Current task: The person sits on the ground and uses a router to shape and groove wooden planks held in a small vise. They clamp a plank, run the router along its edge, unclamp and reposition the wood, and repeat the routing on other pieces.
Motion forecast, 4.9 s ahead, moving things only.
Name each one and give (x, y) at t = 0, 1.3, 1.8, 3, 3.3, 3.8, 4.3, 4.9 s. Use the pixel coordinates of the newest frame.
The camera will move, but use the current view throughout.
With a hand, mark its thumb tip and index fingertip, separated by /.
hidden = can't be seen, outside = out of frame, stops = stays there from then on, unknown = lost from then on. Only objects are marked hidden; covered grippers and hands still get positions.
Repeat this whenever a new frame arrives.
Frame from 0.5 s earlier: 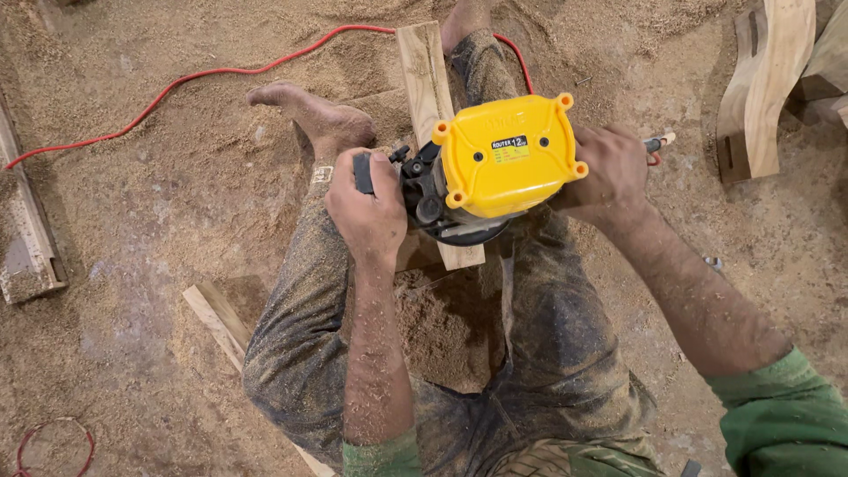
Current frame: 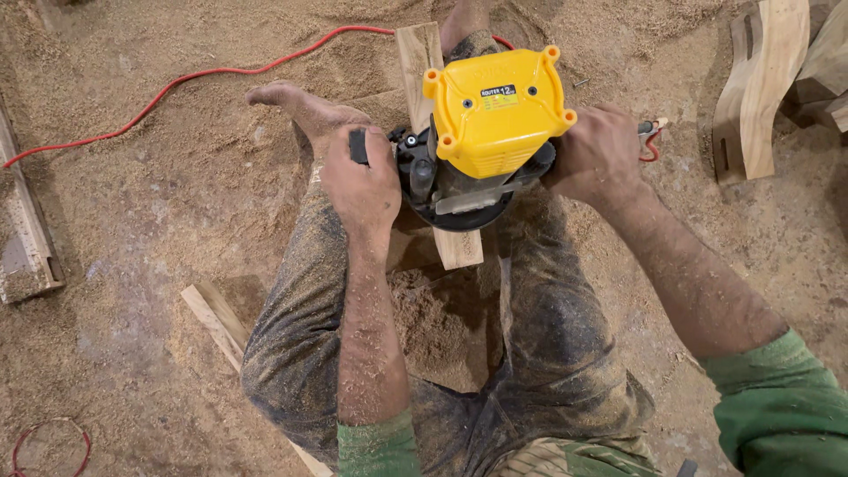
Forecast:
yellow and black electric router: (482, 135) (460, 84) (456, 74) (461, 60) (459, 55) stops
left hand: (371, 127)/(368, 129) (356, 81)/(303, 84) (352, 65)/(345, 77) (349, 41)/(338, 42) (349, 30)/(346, 28) (348, 23)/(346, 19) (340, 19)/(346, 26) (329, 6)/(337, 8)
right hand: (548, 151)/(556, 136) (514, 104)/(535, 92) (511, 89)/(524, 68) (513, 65)/(528, 63) (504, 59)/(526, 49) (495, 40)/(516, 23) (494, 32)/(524, 32) (510, 9)/(527, 6)

